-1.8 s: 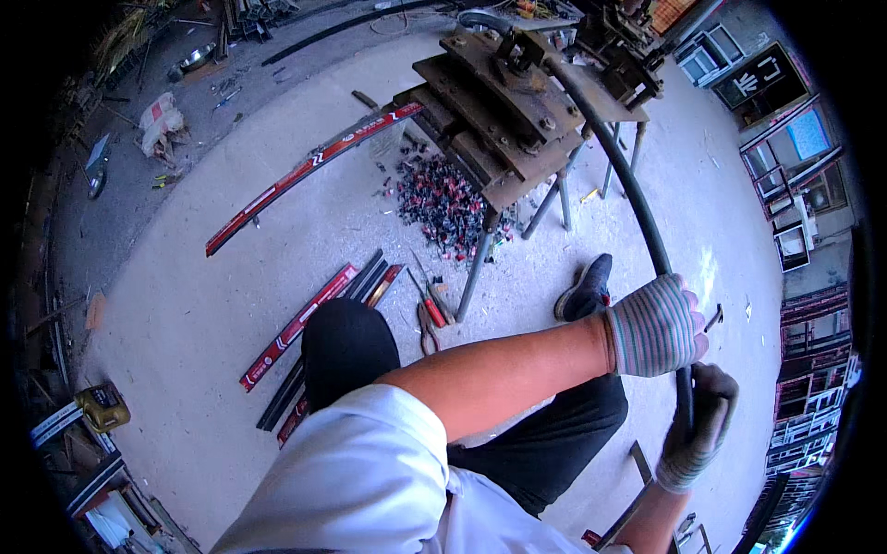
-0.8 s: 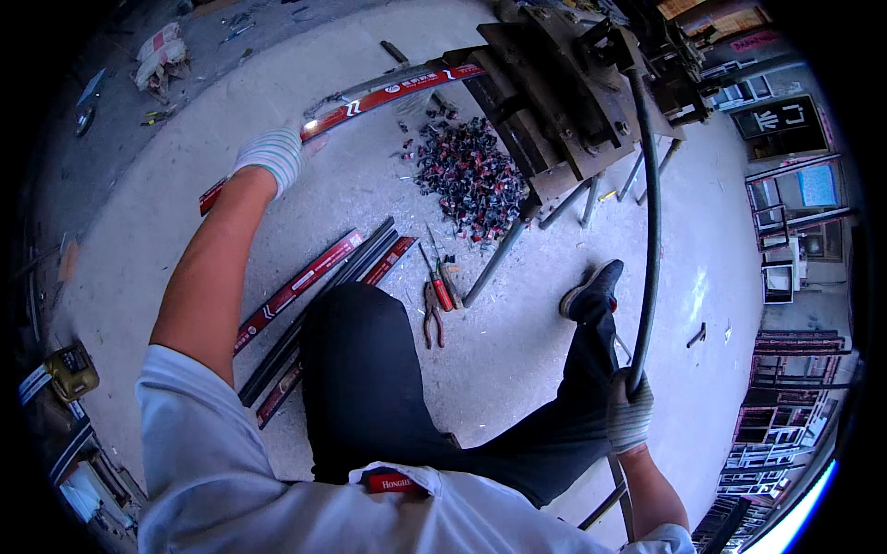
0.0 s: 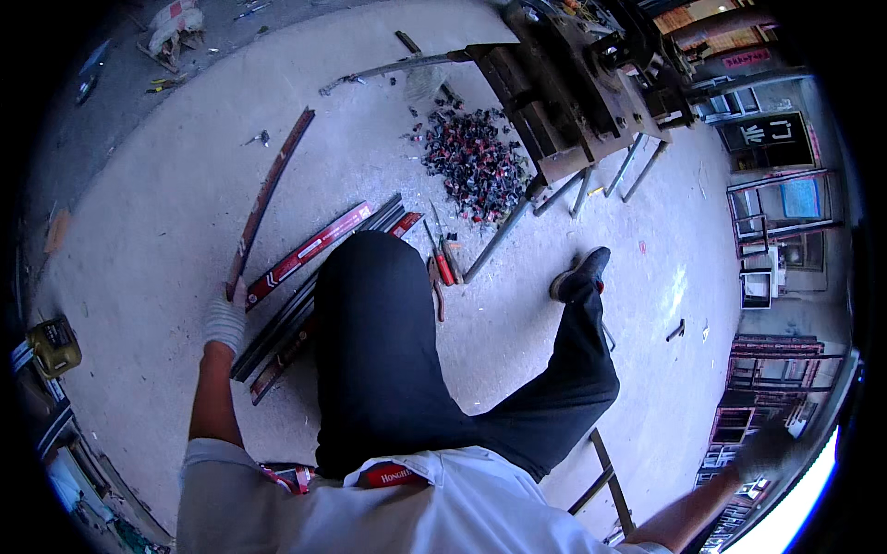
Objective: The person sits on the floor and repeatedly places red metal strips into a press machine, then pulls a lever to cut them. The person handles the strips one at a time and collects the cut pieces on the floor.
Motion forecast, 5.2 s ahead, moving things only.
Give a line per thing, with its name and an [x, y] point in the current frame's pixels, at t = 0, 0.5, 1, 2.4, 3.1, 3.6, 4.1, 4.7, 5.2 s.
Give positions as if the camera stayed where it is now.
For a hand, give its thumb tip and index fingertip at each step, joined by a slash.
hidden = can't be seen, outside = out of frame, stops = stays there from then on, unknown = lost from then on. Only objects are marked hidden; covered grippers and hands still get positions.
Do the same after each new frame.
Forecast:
red metal strip with chevrons and logo: [266, 197] [307, 231] [329, 225] hidden hidden hidden hidden hidden hidden
red metal strip with white label: hidden hidden hidden [369, 164] [406, 124] [419, 117] [422, 114] [380, 127] [315, 165]
left hand: [240, 280]/[232, 292] [273, 312]/[261, 303] [280, 334]/[265, 327] [331, 141]/[357, 154] [327, 154]/[309, 149] [342, 143]/[323, 145] [347, 138]/[320, 141] [327, 147]/[308, 153] [284, 200]/[268, 214]
right hand: [802, 409]/[819, 407] [768, 368]/[786, 352] [686, 365]/[693, 352] [395, 178]/[401, 159] [467, 87]/[452, 106] [478, 81]/[465, 97] [481, 80]/[464, 98] [472, 111]/[455, 120] [441, 256]/[448, 252]

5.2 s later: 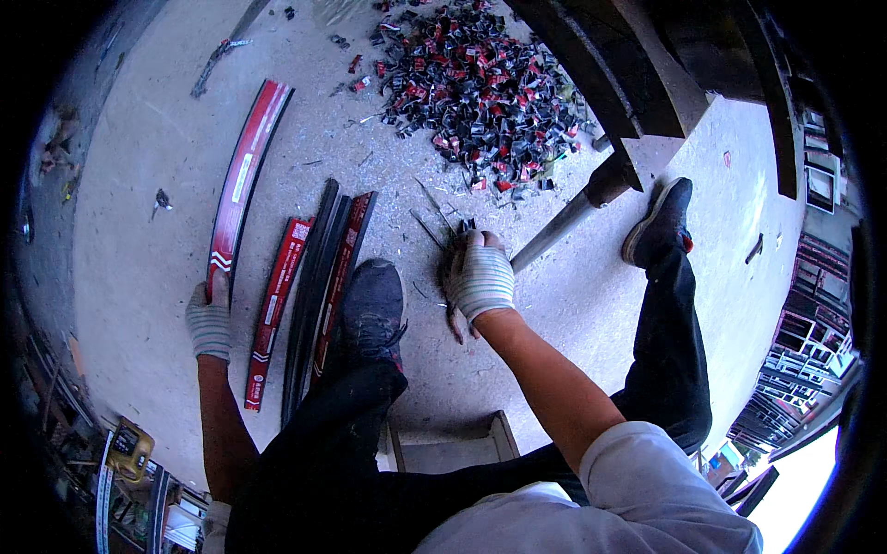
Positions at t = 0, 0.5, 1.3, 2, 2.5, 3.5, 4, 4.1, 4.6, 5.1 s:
red metal strip with white label: [238, 191] [250, 211] [257, 219] [257, 218] [258, 221] [256, 223] [251, 229] [260, 218] stops
red-handled screwdriver: [441, 248] [441, 248] [441, 248] [454, 275] [471, 88] [462, 24] hidden hidden hidden hidden
left hand: [220, 274]/[219, 285] [239, 282]/[235, 289] [247, 289]/[240, 292] [249, 288]/[241, 292] [249, 289]/[243, 291] [248, 294]/[241, 297] [245, 299]/[241, 302] [251, 287]/[245, 291] stops
right hand: [459, 254]/[470, 241] [459, 257]/[469, 241] [460, 266]/[462, 262] [459, 285]/[465, 276] [444, 126]/[454, 108] [431, 21]/[429, 23] outside outside outside outside

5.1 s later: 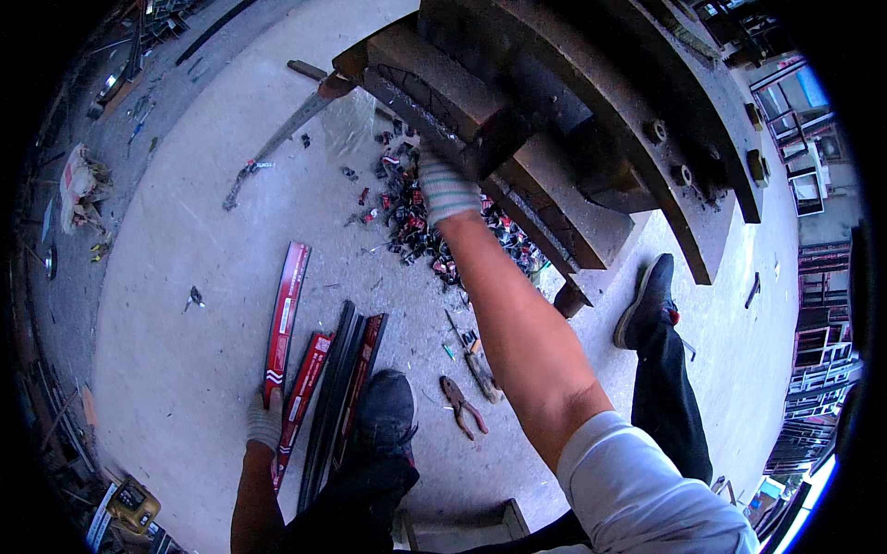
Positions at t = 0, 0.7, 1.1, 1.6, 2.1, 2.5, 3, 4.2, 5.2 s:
red metal strip with white label: [281, 325] [278, 329] [282, 325] [278, 323] [274, 368] stops
red-handled screwdriver: hidden hidden [432, 267] [409, 271] [358, 240] [328, 197] [393, 159] hidden [407, 37]
rusty pliers: [459, 404] [459, 404] [459, 404] [459, 404] [459, 404] [459, 404] [459, 404] [462, 409] [583, 287]
left hand: [275, 391]/[266, 391] [272, 391]/[259, 392] [274, 384]/[267, 384] [265, 381]/[248, 378] [263, 325]/[238, 278] [336, 242]/[289, 170] [392, 218]/[363, 156] [432, 72]/[438, 78] [435, 50]/[402, 44]
right hand: [425, 141]/[428, 125] [421, 152]/[425, 137] [412, 281]/[414, 280] [417, 186]/[389, 225] [401, 129]/[353, 172] [394, 95]/[340, 137] [446, 131]/[375, 162] [470, 432]/[488, 408] [532, 408]/[690, 321]

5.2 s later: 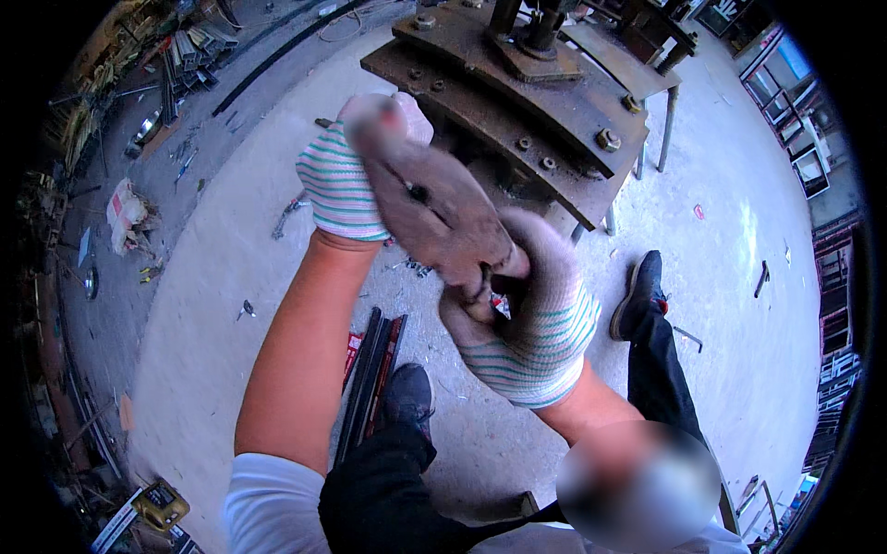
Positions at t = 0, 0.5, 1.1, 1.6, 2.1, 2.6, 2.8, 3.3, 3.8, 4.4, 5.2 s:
red-handled screwdriver: [389, 120] [375, 125] [355, 132] [333, 155] [346, 168] [407, 211] [395, 211] [410, 210] [456, 209] [480, 194] [411, 136]
rusty pliers: [450, 222] [421, 130] [347, 155] [450, 365] [472, 367] [481, 364] [481, 367] [480, 364] [499, 251] [513, 229] [436, 143]
left hand: [402, 129]/[386, 126] [442, 135]/[415, 107] [353, 122]/[362, 125] [321, 136]/[330, 146] [357, 143]/[354, 145] [431, 202]/[420, 173] [422, 203]/[404, 177] [440, 204]/[416, 177] [475, 212]/[448, 169] [496, 198]/[465, 155] [452, 136]/[424, 113]
right hand: [451, 293]/[494, 222] [446, 196]/[480, 160] [373, 192]/[415, 173] [463, 382]/[479, 363] [481, 388]/[493, 365] [481, 381]/[498, 358] [481, 386]/[495, 362] [479, 383]/[497, 357] [496, 287]/[514, 259] [483, 275]/[504, 264] [428, 227]/[456, 199]

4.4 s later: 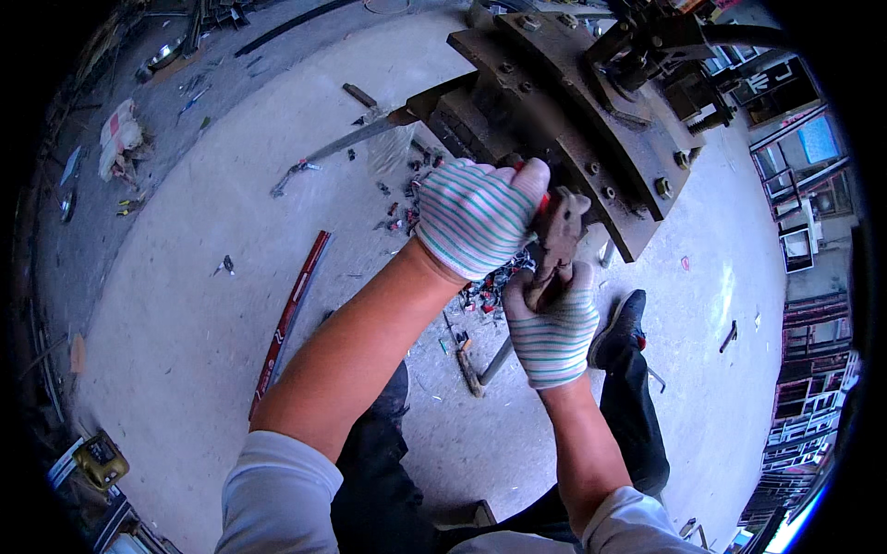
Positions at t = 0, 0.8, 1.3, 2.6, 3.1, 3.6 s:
long black press lever: [748, 36] [748, 36] [748, 36] [748, 36] [777, 110] [792, 231]
red-handled screwdriver: [541, 201] [486, 125] [451, 84] [419, 383] [425, 397] [431, 394]
rusty pliers: [559, 242] [524, 140] [486, 97] [461, 399] stops
left hand: [552, 209]/[540, 160] [541, 139]/[513, 106] [488, 100]/[455, 90] [424, 406]/[431, 369] [419, 422]/[439, 381] [421, 411]/[438, 379]
right hand: [518, 280]/[544, 274] [492, 219]/[531, 200] [490, 171]/[538, 157] unknown

